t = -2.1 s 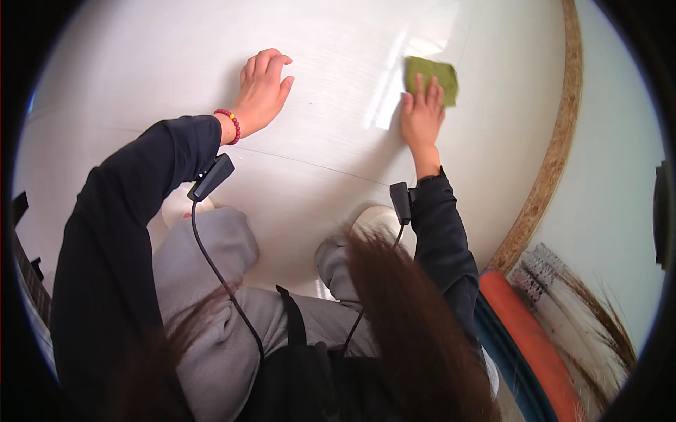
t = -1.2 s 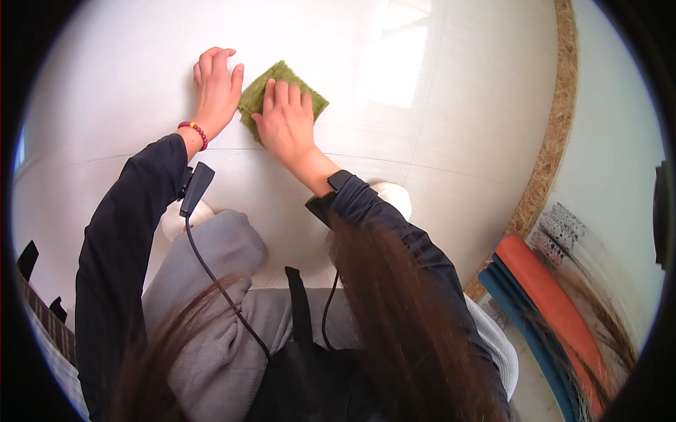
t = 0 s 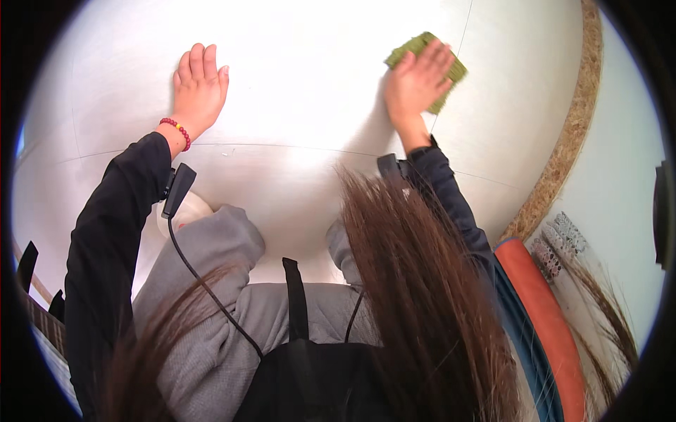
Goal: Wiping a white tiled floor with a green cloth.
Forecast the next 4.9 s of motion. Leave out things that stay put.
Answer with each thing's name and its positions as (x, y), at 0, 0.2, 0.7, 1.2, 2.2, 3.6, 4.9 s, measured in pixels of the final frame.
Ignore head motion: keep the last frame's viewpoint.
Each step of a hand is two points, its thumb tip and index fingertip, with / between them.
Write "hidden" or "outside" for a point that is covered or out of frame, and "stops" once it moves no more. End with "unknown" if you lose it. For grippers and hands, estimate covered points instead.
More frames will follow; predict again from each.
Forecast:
green cloth: (426, 72) (373, 38) (264, 40) (161, 80) (444, 127) (308, 30) (220, 182)
left hand: (222, 69)/(213, 45) (223, 61)/(212, 38) (223, 43)/(213, 28) (147, 82)/(137, 78) (244, 102)/(234, 84) unknown
right hand: (408, 54)/(438, 41) (343, 30)/(366, 2) (226, 59)/(226, 27) (144, 113)/(133, 96) (437, 104)/(462, 107) (259, 39)/(273, 4) (227, 211)/(200, 202)

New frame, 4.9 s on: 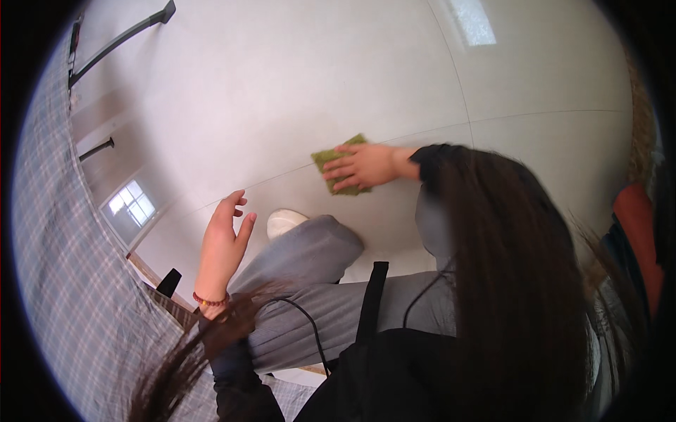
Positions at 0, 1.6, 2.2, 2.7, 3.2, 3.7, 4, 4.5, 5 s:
green cloth: (344, 167) (347, 5) (283, 124) (306, 201) (501, 90) (452, 96) (437, 96) (309, 187) (318, 187)
left hand: (251, 215)/(241, 192) (262, 240)/(249, 215) (262, 248)/(247, 223) (267, 239)/(254, 213) (261, 236)/(253, 210) (267, 232)/(259, 208) (267, 235)/(259, 213) (269, 234)/(257, 210) (268, 239)/(257, 216)
right hand: (360, 189)/(333, 188) (342, 22)/(342, 6) (281, 153)/(262, 136) (313, 194)/(309, 193) (485, 109)/(488, 77) (429, 147)/(437, 85) (412, 153)/(417, 86) (312, 228)/(291, 193) (335, 210)/(306, 204)

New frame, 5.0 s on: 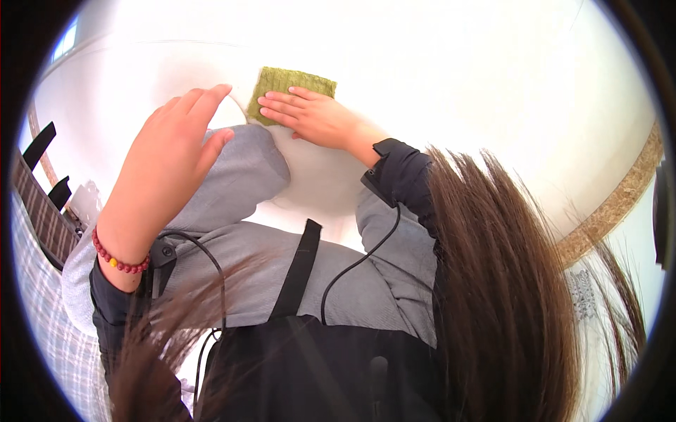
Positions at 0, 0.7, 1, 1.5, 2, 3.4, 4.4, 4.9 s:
green cloth: (292, 98) (267, 87) (289, 128) (321, 171) (268, 40) (314, 136) (229, 102) (243, 85)
left hand: (219, 131)/(224, 87) (207, 147)/(210, 106) (218, 142)/(221, 98) (218, 144)/(219, 105) (212, 148)/(216, 109) (223, 137)/(226, 109) (220, 111)/(206, 88) (131, 93)/(147, 74)
right hand: (290, 135)/(264, 109) (257, 104)/(244, 88) (284, 151)/(275, 141) (315, 170)/(315, 169) (273, 29)/(265, 32) (327, 105)/(303, 123) (252, 148)/(233, 67) (305, 102)/(292, 82)

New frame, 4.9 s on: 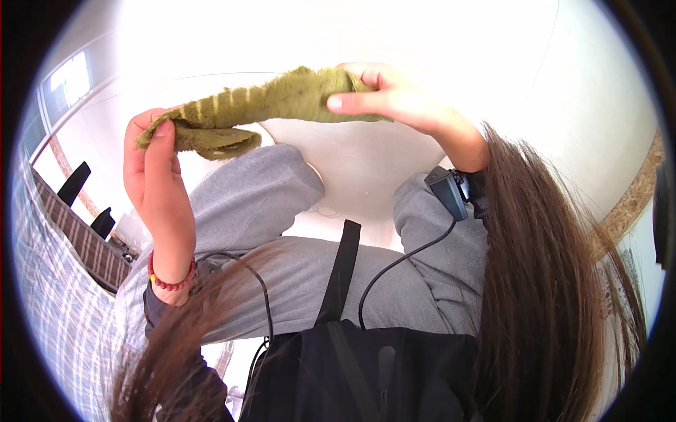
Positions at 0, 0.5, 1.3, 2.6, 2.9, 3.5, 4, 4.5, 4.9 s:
green cloth: (264, 105) (274, 105) (276, 116) outside (412, 16) (329, 63) (336, 65) (227, 12) (188, 80)
left hand: (153, 131)/(165, 109) (191, 105)/(185, 85) (256, 152)/(251, 110) (257, 168)/(244, 138) (260, 156)/(242, 131) (342, 87)/(341, 67) (365, 69)/(336, 25) outside (170, 70)/(161, 99)
right hand: (330, 114)/(314, 94) (300, 162)/(290, 136) (300, 129)/(304, 89) outside/(512, 2) (380, 39)/(401, 33) (349, 98)/(345, 83) (444, 43)/(442, 22) (453, 53)/(448, 31) (456, 55)/(452, 35)

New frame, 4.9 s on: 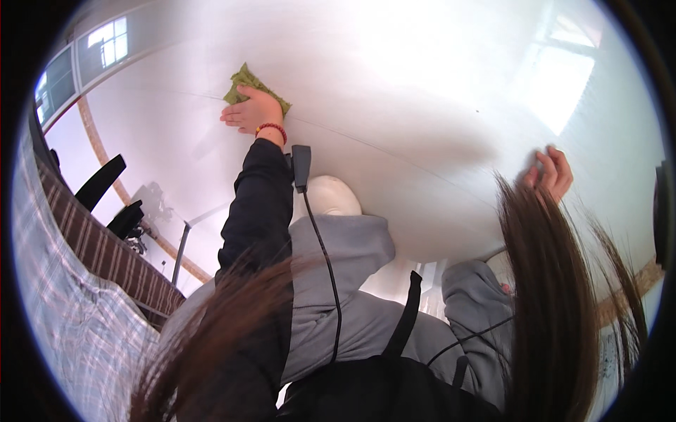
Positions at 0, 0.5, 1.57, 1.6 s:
green cloth: (257, 97) (447, 101) (471, 227) (471, 227)
left hand: (239, 84)/(223, 112) (464, 85)/(413, 45) (553, 64)/(560, 32) (560, 56)/(563, 23)
right hand: (535, 165)/(541, 151) (532, 159)/(541, 143) (586, 193)/(600, 186) (586, 194)/(600, 186)

